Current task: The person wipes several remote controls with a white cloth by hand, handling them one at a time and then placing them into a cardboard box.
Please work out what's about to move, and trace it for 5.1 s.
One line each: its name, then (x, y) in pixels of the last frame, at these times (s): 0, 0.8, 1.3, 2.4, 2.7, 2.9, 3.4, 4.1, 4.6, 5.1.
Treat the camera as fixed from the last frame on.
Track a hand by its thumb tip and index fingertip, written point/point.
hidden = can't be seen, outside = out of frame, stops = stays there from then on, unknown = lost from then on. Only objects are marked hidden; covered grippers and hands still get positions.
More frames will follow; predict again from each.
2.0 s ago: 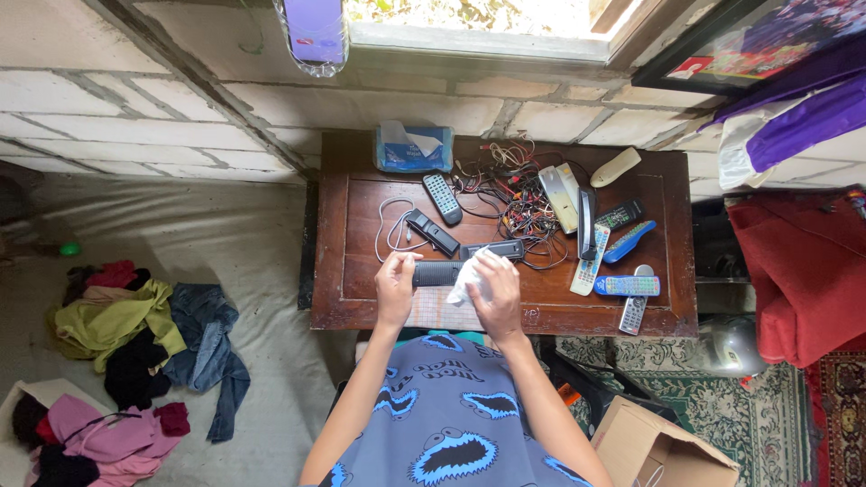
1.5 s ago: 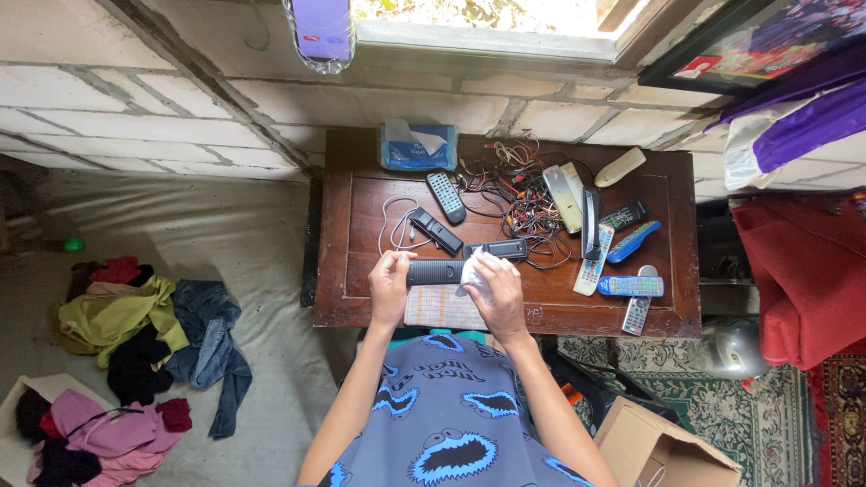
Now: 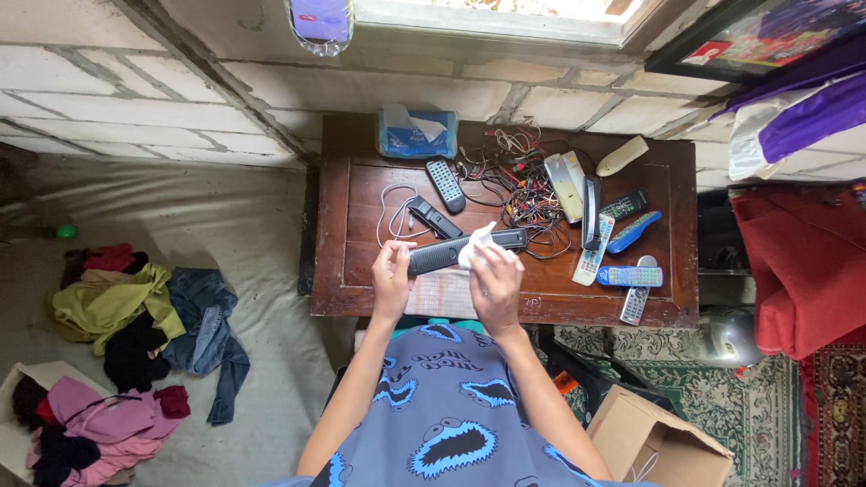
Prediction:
silver remote control with black back: (441, 256) (448, 255) (465, 249) (448, 260) (451, 260) (447, 258) (453, 259) (509, 264) (591, 314) (653, 398)
white wiping cloth: (476, 246) (471, 254) (493, 268) (478, 272) (482, 266) (476, 271) (484, 267) (545, 279) (617, 339) (653, 427)
left hand: (405, 247)/(415, 249) (429, 262)/(435, 260) (430, 270)/(436, 249) (406, 251)/(411, 227) (408, 254)/(412, 226) (405, 251)/(408, 225) (419, 256)/(425, 244) (478, 261)/(488, 253) (564, 296)/(573, 291) (652, 374)/(651, 378)
right hand: (472, 271)/(471, 253) (470, 272)/(470, 255) (508, 251)/(498, 240) (484, 262)/(482, 247) (489, 255)/(482, 244) (480, 265)/(478, 245) (491, 263)/(490, 242) (559, 273)/(549, 252) (630, 335)/(630, 314) (664, 434)/(669, 414)

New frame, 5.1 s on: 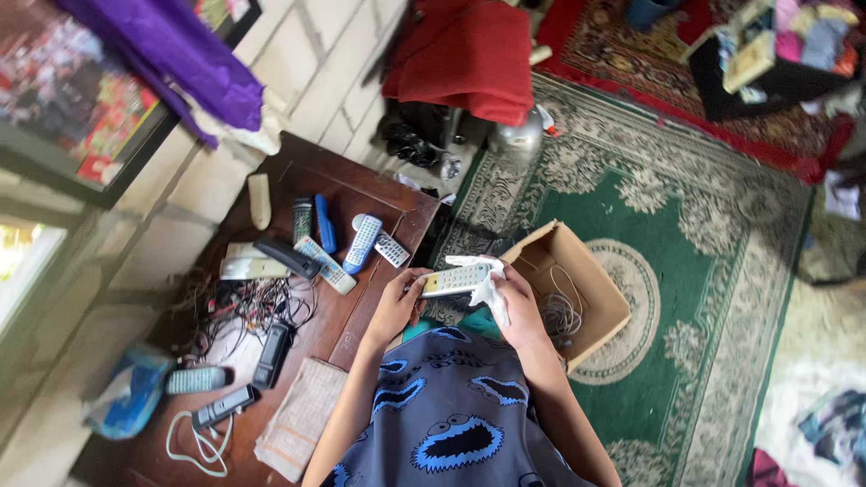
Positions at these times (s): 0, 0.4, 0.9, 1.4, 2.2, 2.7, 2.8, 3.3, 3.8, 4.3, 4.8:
silver remote control with black back: (456, 280) (495, 291) (527, 340) (523, 354) (489, 369) (510, 370) (522, 372) (572, 385) (567, 373) (572, 363) (594, 362)
white wiping cloth: (487, 287) (524, 304) (550, 364) (547, 379) (498, 408) (517, 415) (529, 415) (586, 421) (595, 407) (605, 393) (617, 401)
left hand: (423, 279)/(434, 277) (465, 284)/(470, 284) (510, 328)/(513, 320) (508, 339)/(515, 333) (478, 336)/(487, 332) (500, 343)/(512, 334) (514, 342)/(530, 333) (553, 358)/(565, 342) (537, 354)/(545, 339) (543, 347)/(548, 339) (569, 335)/(576, 325)
right hand: (496, 281)/(486, 265) (533, 299)/(527, 280) (562, 367)/(575, 348) (558, 384)/(563, 366) (503, 414)/(525, 388) (523, 408)/(538, 385) (538, 407)/(545, 383) (592, 412)/(591, 385) (601, 391)/(589, 365) (619, 382)/(604, 358) (629, 385)/(616, 361)

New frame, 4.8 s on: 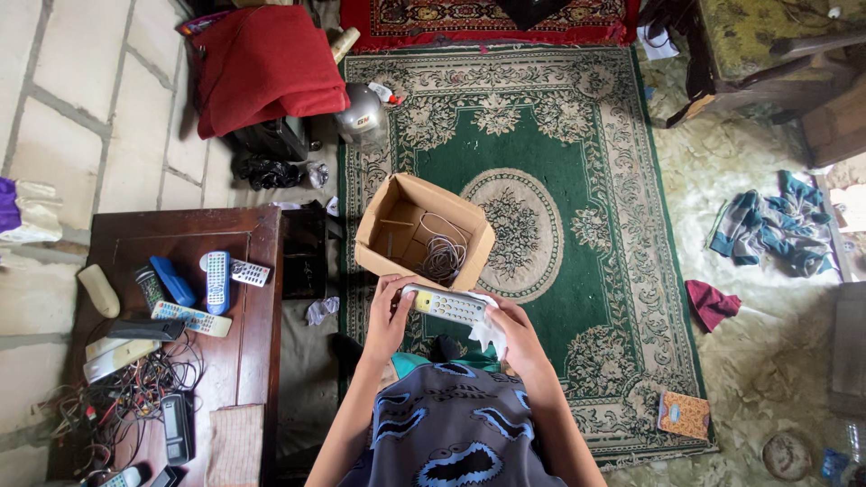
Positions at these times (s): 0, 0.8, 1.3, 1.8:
silver remote control with black back: (448, 306) (444, 331) (438, 332) (427, 339)
white wiping cloth: (487, 329) (464, 338) (477, 367) (473, 375)
left hand: (411, 294)/(414, 281) (411, 295)/(420, 288) (400, 293)/(410, 287) (390, 297)/(401, 290)
right hand: (488, 309)/(472, 294) (459, 331)/(445, 313) (478, 356)/(459, 328) (469, 363)/(448, 343)

